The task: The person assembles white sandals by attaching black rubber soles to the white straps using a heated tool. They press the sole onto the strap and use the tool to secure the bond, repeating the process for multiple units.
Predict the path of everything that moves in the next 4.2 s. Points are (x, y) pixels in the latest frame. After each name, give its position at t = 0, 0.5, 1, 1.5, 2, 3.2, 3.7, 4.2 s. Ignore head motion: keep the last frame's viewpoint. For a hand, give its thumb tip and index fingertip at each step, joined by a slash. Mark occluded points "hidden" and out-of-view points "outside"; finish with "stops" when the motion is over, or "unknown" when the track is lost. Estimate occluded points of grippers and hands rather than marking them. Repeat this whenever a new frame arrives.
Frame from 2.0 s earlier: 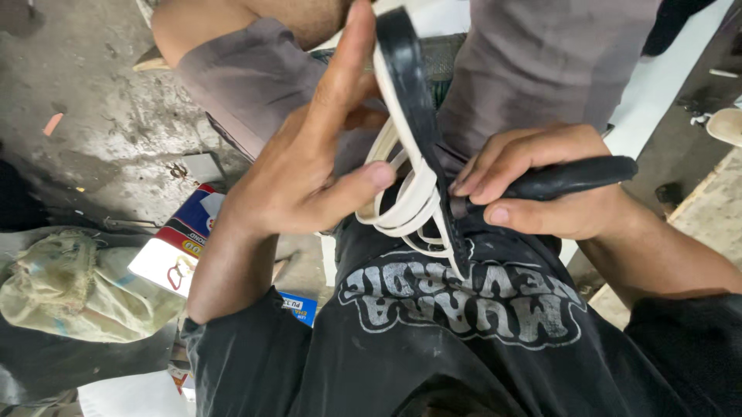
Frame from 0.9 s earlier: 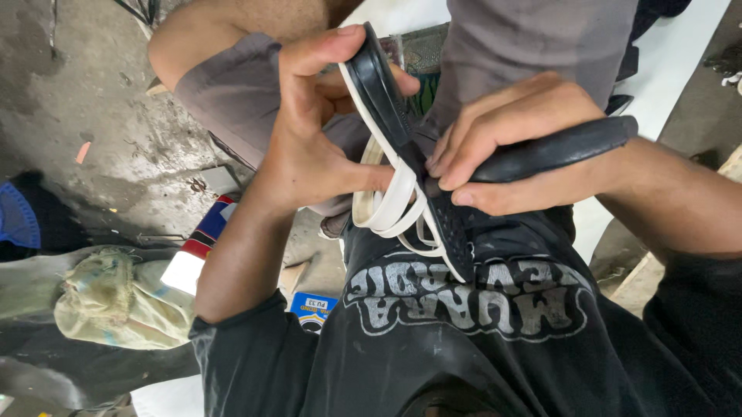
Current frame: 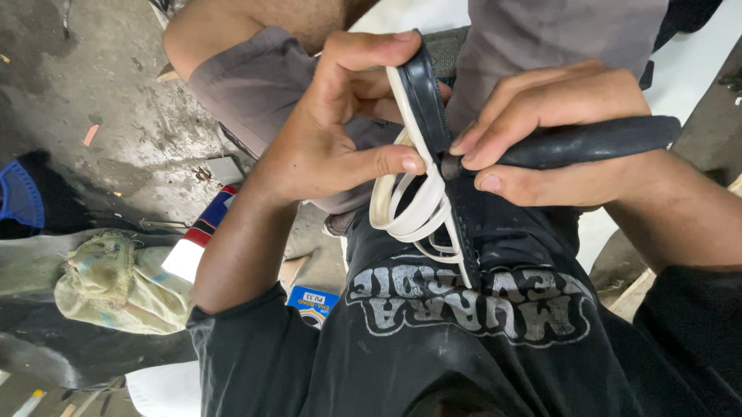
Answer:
white strappy sandal with black sole: (424, 168) (419, 167) (412, 41) (423, 10) (410, 40) (390, 112) outside outside
black-handled hammer: (559, 147) (576, 163) (553, 150) (535, 140) stops
left hand: (419, 168)/(395, 61) (419, 177)/(399, 53) (481, 121)/(670, 162) (371, 85)/outside (395, 71)/(397, 42) (339, 68)/(349, 13) outside outside
right hand: (482, 186)/(481, 165) (497, 192)/(480, 165) (575, 129)/(564, 68) (447, 171)/(444, 91) (455, 105)/(444, 107) (462, 160)/(451, 148) outside outside

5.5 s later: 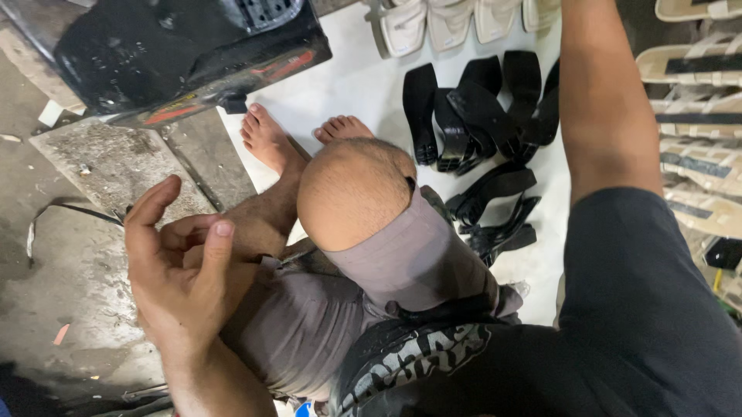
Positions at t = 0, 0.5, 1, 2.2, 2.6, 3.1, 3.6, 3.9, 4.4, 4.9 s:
black rubber sole: (197, 35) (197, 35) (197, 35) (197, 35) (197, 35) (161, 7) (181, 42) (163, 39) (144, 61) outside
left hand: (224, 224)/(169, 190) (227, 229)/(174, 191) (208, 243)/(158, 215) (245, 382)/(249, 350) (174, 414)/(132, 399) (131, 200)/(56, 160) (156, 208)/(62, 168) (135, 207)/(75, 179) (22, 229)/outside (77, 192)/outside

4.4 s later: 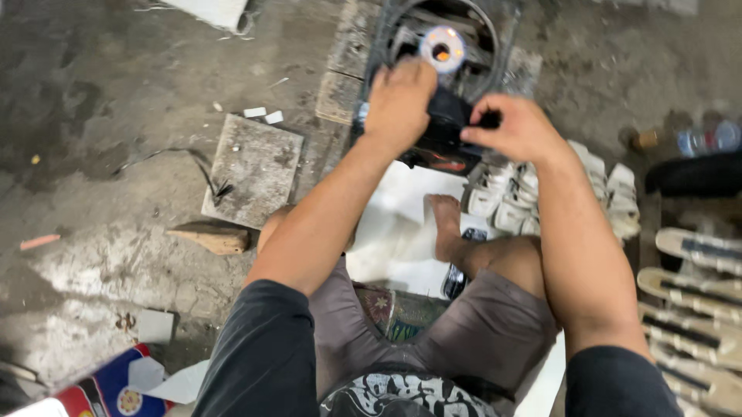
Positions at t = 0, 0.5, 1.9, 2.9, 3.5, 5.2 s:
black rubber sole: (450, 114) (476, 54) (487, 292) (504, 296) stops
white strappy sandal upper with tan underside: hidden hidden hidden (652, 258) (453, 133) (484, 71)
left hand: (420, 103)/(431, 71) (437, 111)/(441, 66) (465, 272)/(465, 269) (528, 195)/(526, 171) (450, 132)/(442, 106) (475, 138)/(431, 88)
right hand: (467, 138)/(479, 122) (497, 94)/(528, 69) (647, 382)/(652, 380) (651, 354)/(671, 353) (533, 191)/(541, 157) (488, 61)/(499, 51)

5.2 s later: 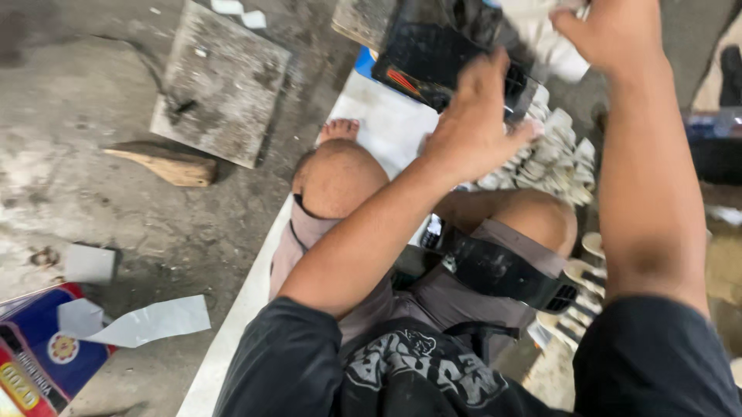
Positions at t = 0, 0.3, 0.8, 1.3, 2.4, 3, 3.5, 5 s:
black rubber sole: (508, 276) (508, 276) (508, 276) (512, 262) (483, 307) (485, 305) (482, 306) (493, 268)
white strappy sandal upper with tan underside: (551, 29) (508, 178) (466, 210) (458, 270) (470, 293) (470, 297) (472, 303) (488, 247)
left hand: (532, 123)/(495, 47) (530, 155)/(537, 105) (477, 177)/(473, 139) (459, 222)/(458, 187) (465, 256)/(502, 225) (473, 264)/(509, 234) (503, 293)/(514, 240) (475, 293)/(453, 262)
right hand: (560, 18)/(577, 7) (552, 175)/(540, 156) (481, 280)/(470, 278) (563, 275)/(567, 272) (505, 287)/(508, 263) (501, 287)/(505, 262) (499, 295)/(505, 266) (529, 262)/(544, 253)

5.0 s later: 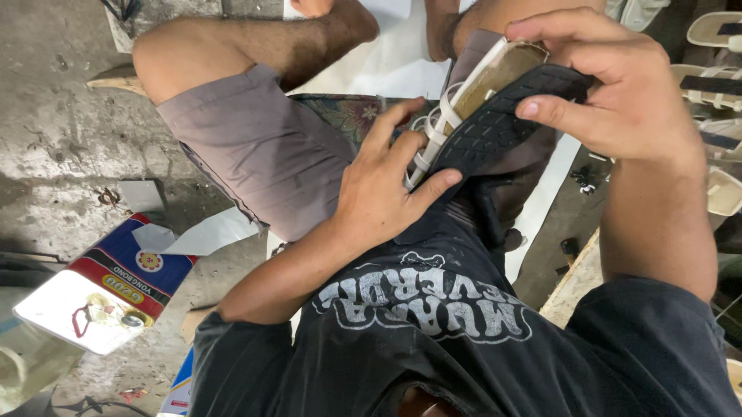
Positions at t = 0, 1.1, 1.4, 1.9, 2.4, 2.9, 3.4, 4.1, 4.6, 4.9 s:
black rubber sole: (487, 133) (478, 161) (474, 160) (468, 146) (472, 88) (508, 92) (500, 86) (529, 75) (503, 84) (493, 82)
white strappy sandal upper with tan underside: (461, 110) (449, 128) (494, 80) (482, 62) (458, 147) (499, 115) (484, 96) (508, 93) (487, 92) (482, 93)
left hand: (454, 179)/(422, 144) (468, 150)/(464, 107) (478, 108)/(478, 68) (458, 86)/(457, 63) (360, 37)/outside (512, 133)/(515, 78) (564, 113)/(550, 103) (570, 96)/(554, 80) (563, 118)/(547, 100) (544, 133)/(547, 105)
right hand: (525, 112)/(549, 90) (528, 113)/(536, 95) (509, 103)/(539, 76) (523, 92)/(530, 75) (584, 212)/(570, 138) (530, 139)/(563, 103) (540, 123)/(573, 88) (586, 105)/(606, 85) (569, 116)/(584, 90) (549, 135)/(573, 102)

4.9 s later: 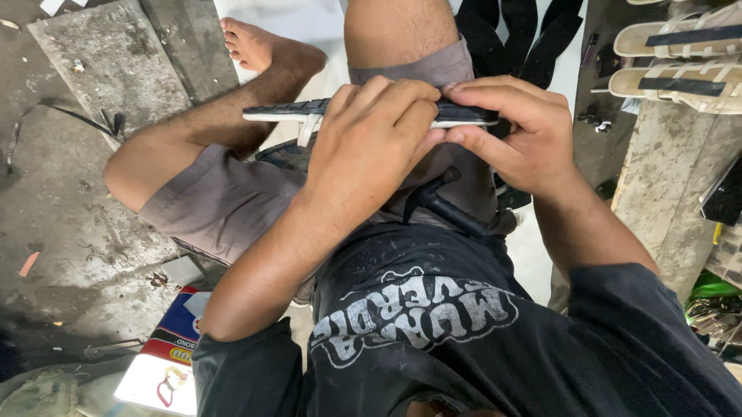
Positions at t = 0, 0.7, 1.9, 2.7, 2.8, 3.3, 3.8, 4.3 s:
black rubber sole: (377, 110) (381, 114) (397, 257) (326, 217) (332, 220) (361, 217) (357, 233) (359, 224)
white strappy sandal upper with tan underside: (371, 123) (375, 129) (399, 324) (366, 244) (366, 247) (373, 255) (377, 246) (370, 245)
left hand: (440, 140)/(429, 116) (438, 139)/(424, 116) (387, 322)/(352, 276) (336, 243)/(296, 209) (346, 240)/(305, 215) (343, 253)/(327, 237) (309, 287)/(331, 249) (331, 249)/(322, 240)
right hand: (455, 135)/(464, 97) (471, 123)/(465, 91) (420, 343)/(398, 302) (358, 220)/(352, 192) (354, 222)/(348, 202) (358, 249)/(368, 235) (346, 265)/(365, 230) (344, 248)/(355, 219)

